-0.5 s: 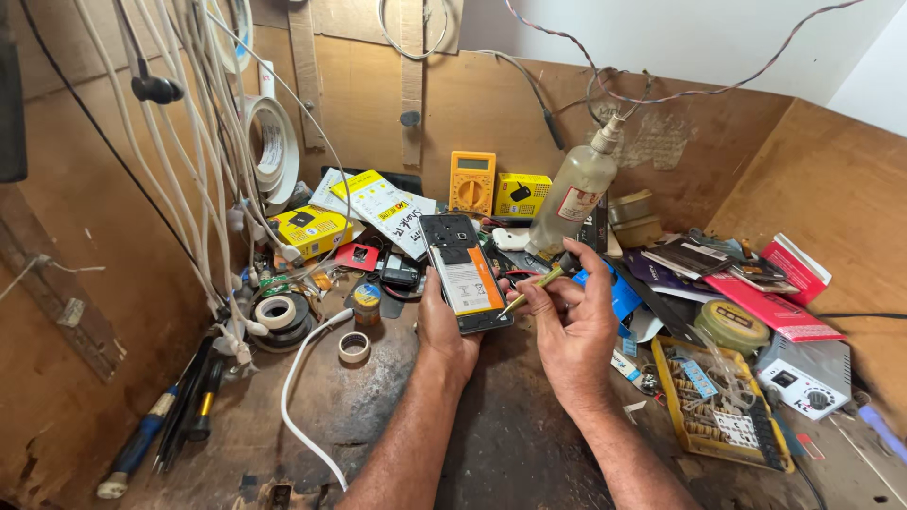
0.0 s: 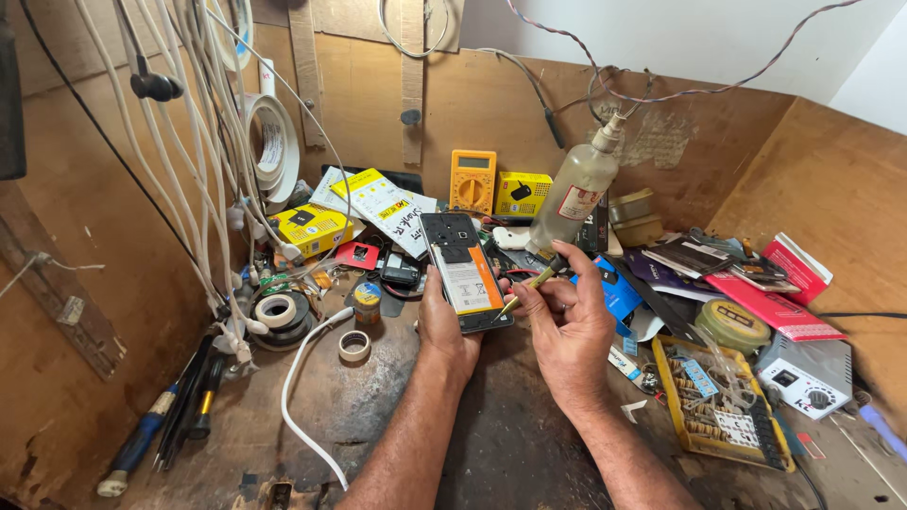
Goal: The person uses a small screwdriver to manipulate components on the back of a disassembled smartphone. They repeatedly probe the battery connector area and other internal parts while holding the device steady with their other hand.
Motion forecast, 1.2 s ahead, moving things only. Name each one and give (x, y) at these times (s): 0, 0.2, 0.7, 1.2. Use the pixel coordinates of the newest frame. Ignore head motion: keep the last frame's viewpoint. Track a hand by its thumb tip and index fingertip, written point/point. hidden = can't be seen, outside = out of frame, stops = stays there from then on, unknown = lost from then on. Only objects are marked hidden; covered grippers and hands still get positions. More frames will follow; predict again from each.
small yellow-green screwdriver: (534, 283) (534, 283) (535, 280) (539, 248)
right hand: (517, 290)/(553, 243) (519, 289)/(553, 243) (518, 283)/(554, 240) (531, 241)/(566, 204)

